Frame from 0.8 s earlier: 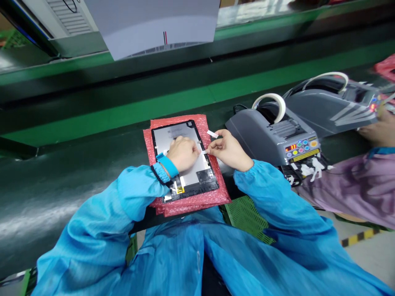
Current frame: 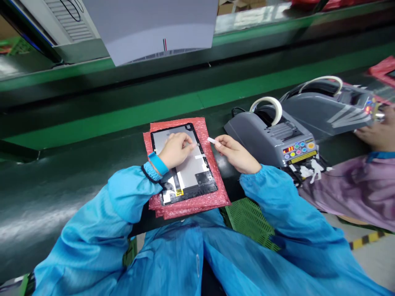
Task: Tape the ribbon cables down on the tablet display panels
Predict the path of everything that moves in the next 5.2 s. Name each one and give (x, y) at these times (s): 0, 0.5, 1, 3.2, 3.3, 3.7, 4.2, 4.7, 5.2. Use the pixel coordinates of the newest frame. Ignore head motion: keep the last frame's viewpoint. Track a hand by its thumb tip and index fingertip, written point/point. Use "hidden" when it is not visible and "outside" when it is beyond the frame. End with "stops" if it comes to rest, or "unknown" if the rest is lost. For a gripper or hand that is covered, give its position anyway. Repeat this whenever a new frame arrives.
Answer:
tablet display panel on red bubble wrap: (183, 164) (183, 164) (183, 164) (97, 176) (89, 184) (81, 185) stops
white tape strip: (199, 156) (199, 156) (199, 156) (113, 167) (106, 176) (100, 175) stops
white tape strip: (212, 141) (201, 147) (199, 151) (112, 163) (105, 172) (99, 172) stops
white tape strip: hidden hidden hidden hidden hidden hidden (290, 165) (195, 146) (181, 145)
left hand: (194, 146)/(192, 146) (197, 145)/(193, 151) (194, 148)/(191, 154) (62, 202)/(62, 209) (60, 204)/(60, 211) (52, 204)/(49, 208) (168, 154)/(169, 152) (173, 161)/(180, 152) (175, 166)/(181, 153)
right hand: (211, 145)/(214, 144) (206, 144)/(206, 146) (202, 149)/(205, 151) unknown

